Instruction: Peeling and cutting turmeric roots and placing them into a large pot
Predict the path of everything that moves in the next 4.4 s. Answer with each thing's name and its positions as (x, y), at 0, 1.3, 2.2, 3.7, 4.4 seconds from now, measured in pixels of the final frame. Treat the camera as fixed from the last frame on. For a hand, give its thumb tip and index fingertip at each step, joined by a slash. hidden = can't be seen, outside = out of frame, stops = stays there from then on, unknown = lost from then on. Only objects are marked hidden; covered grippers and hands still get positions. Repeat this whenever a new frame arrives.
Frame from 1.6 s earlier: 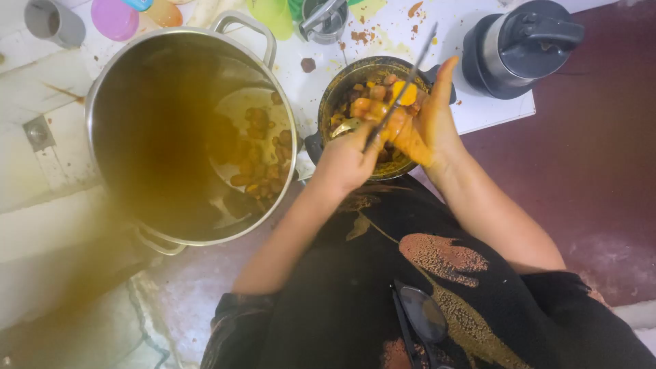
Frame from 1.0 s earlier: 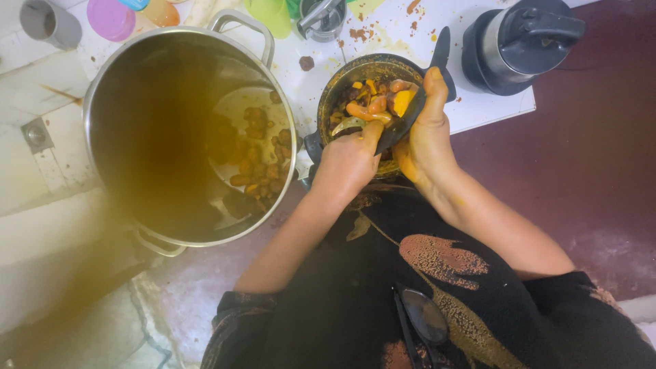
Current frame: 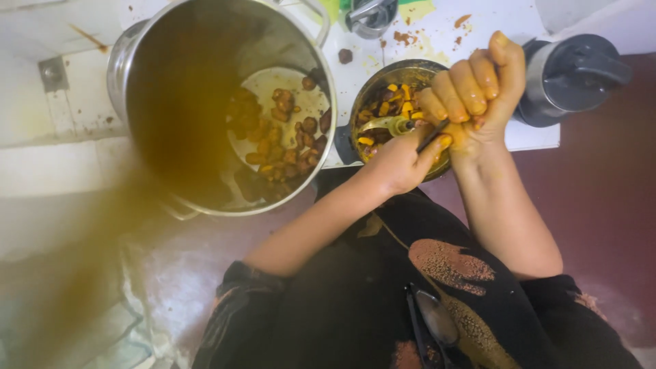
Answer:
curved black knife: (439, 127) outside (92, 183) (427, 118) (433, 122)
turmeric root piece: hidden hidden (265, 137) (446, 118) (442, 109)
left hand: (443, 140)/(441, 132) (74, 227)/(98, 261) (147, 208)/(148, 216) (409, 157)/(407, 172) (400, 162)/(401, 146)
right hand: (494, 36)/(493, 96) (271, 97)/(267, 97) (250, 137)/(241, 140) (492, 77)/(419, 80) (504, 97)/(447, 92)

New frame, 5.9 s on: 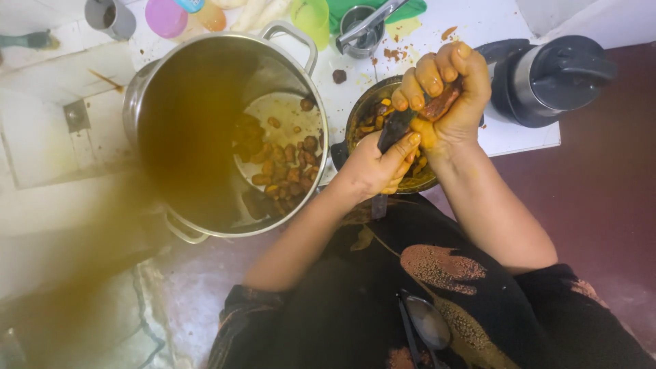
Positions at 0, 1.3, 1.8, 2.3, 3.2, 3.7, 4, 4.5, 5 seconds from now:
curved black knife: (404, 117) (105, 200) outside outside (431, 156) (445, 159) (429, 131) (418, 140) (426, 135)
turmeric root piece: hidden hidden hidden hidden (444, 150) (462, 154) (464, 141) (456, 125) (466, 119)
left hand: (416, 135)/(406, 158) (133, 217)/(155, 232) (51, 338)/(98, 318) (74, 283)/(83, 306) (413, 188)/(410, 189) (434, 183)/(420, 184) (424, 171)/(407, 204) (430, 152)/(420, 169) (437, 146)/(428, 168)
right hand: (456, 49)/(450, 81) (339, 67)/(335, 64) (262, 182)/(259, 180) (252, 190)/(257, 179) (487, 112)/(424, 135) (458, 130)/(455, 140) (536, 120)/(445, 119) (462, 81)/(464, 108) (472, 66)/(479, 103)

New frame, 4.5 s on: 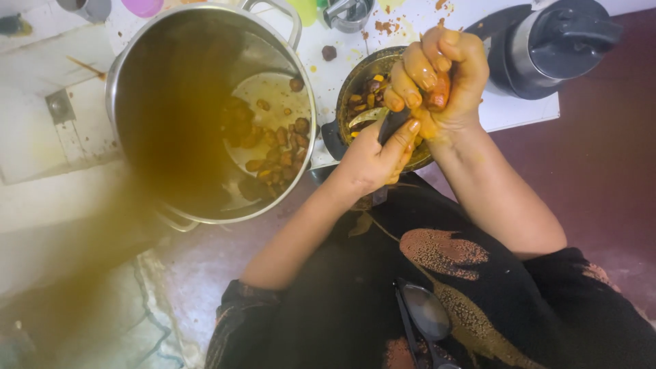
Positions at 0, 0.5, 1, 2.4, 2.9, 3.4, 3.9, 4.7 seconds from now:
curved black knife: (401, 112) (409, 106) (409, 79) (410, 111) (416, 106) (430, 97) (424, 87) (351, 100)
turmeric root piece: (438, 92) (447, 84) (418, 100) (445, 94) (434, 92) (426, 91) (445, 100) (352, 102)
left hand: (413, 124)/(404, 143) (420, 117)/(412, 142) (402, 118)/(408, 96) (416, 126)/(430, 107) (419, 129)/(422, 125) (408, 129)/(403, 120) (426, 119)/(410, 140) (355, 136)/(350, 155)
right hand: (442, 42)/(445, 73) (452, 25)/(461, 66) (488, 35)/(423, 57) (542, 28)/(476, 70) (492, 26)/(454, 80) (479, 41)/(415, 61) (437, 102)/(431, 45) (373, 86)/(336, 62)

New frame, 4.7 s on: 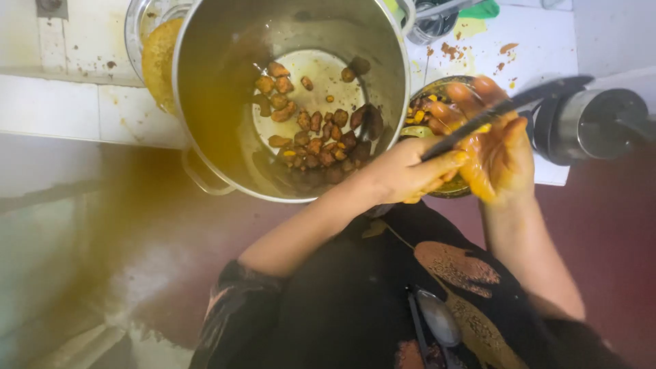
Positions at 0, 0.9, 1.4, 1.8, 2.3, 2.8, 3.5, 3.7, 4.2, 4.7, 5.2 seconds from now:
curved black knife: (474, 124) outside outside outside (202, 155) (501, 139) (525, 122) (549, 121) (514, 141) (537, 111) (550, 114)
turmeric root piece: hidden hidden hidden hidden (340, 120) (533, 146) (610, 150) (632, 143) (602, 138) (574, 126) (537, 126)
left hand: (464, 159)/(446, 175) (31, 269)/(114, 253) (38, 271)/(89, 264) (41, 215)/(67, 253) (242, 187)/(267, 208) (464, 182)/(458, 171) (504, 170)/(476, 195) (531, 163)/(499, 189) (523, 158)/(500, 176) (519, 153)/(498, 171) (528, 151)/(517, 157)
right hand: (516, 122)/(477, 83) (322, 103)/(319, 115) (364, 158)/(353, 146) (360, 162)/(345, 151) (349, 122)/(313, 125) (603, 133)/(500, 129) outside/(585, 76) outside/(631, 114) outside/(603, 124) (577, 130)/(572, 71) (582, 107)/(549, 89)

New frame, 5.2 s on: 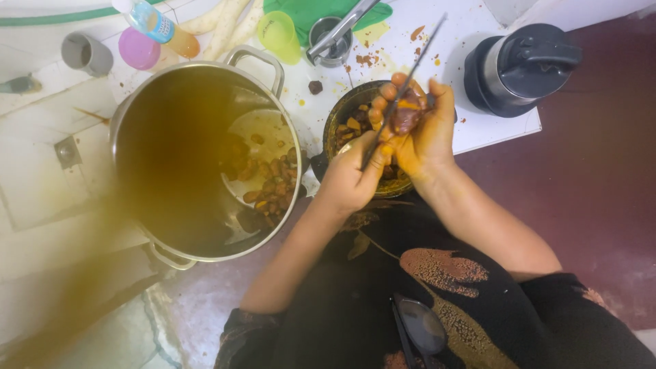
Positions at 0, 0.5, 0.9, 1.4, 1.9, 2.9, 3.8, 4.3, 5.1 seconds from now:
curved black knife: (394, 106) (416, 131) (413, 132) (438, 116) (392, 164) (402, 122) (402, 131) (420, 140) (406, 138)
turmeric root piece: (406, 113) (404, 125) (399, 135) (423, 149) (421, 147) (397, 132) (394, 131) (410, 142) (401, 154)
left hand: (387, 145)/(392, 150) (396, 170)/(392, 151) (391, 174)/(388, 155) (403, 187)/(386, 196) (407, 172)/(402, 177) (397, 140)/(395, 159) (393, 155)/(393, 158) (404, 171)/(395, 169) (396, 171)/(397, 182)
right hand: (433, 82)/(398, 79) (422, 92)/(410, 99) (413, 103)/(403, 101) (480, 109)/(421, 151) (434, 84)/(431, 129) (386, 142)/(387, 108) (419, 123)/(389, 108) (418, 131)/(408, 115) (477, 131)/(384, 107)

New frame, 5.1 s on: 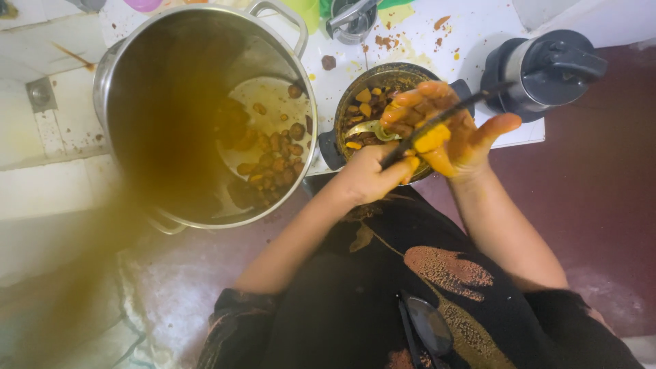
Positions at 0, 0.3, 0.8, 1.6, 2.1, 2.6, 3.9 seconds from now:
curved black knife: (428, 125) (479, 105) (432, 140) (35, 215) outside outside (428, 130)
turmeric root piece: (432, 137) (439, 158) (438, 135) hidden hidden hidden hidden
left hand: (413, 159)/(412, 170) (431, 168)/(421, 171) (428, 158)/(425, 148) (117, 246)/(139, 234) (11, 332)/(42, 329) (1, 282)/(41, 294) (415, 162)/(409, 157)
right hand: (519, 122)/(422, 85) (532, 87)/(469, 132) (495, 72)/(454, 121) (245, 124)/(244, 120) (216, 125)/(223, 112) (240, 151)/(231, 144) (479, 108)/(415, 109)

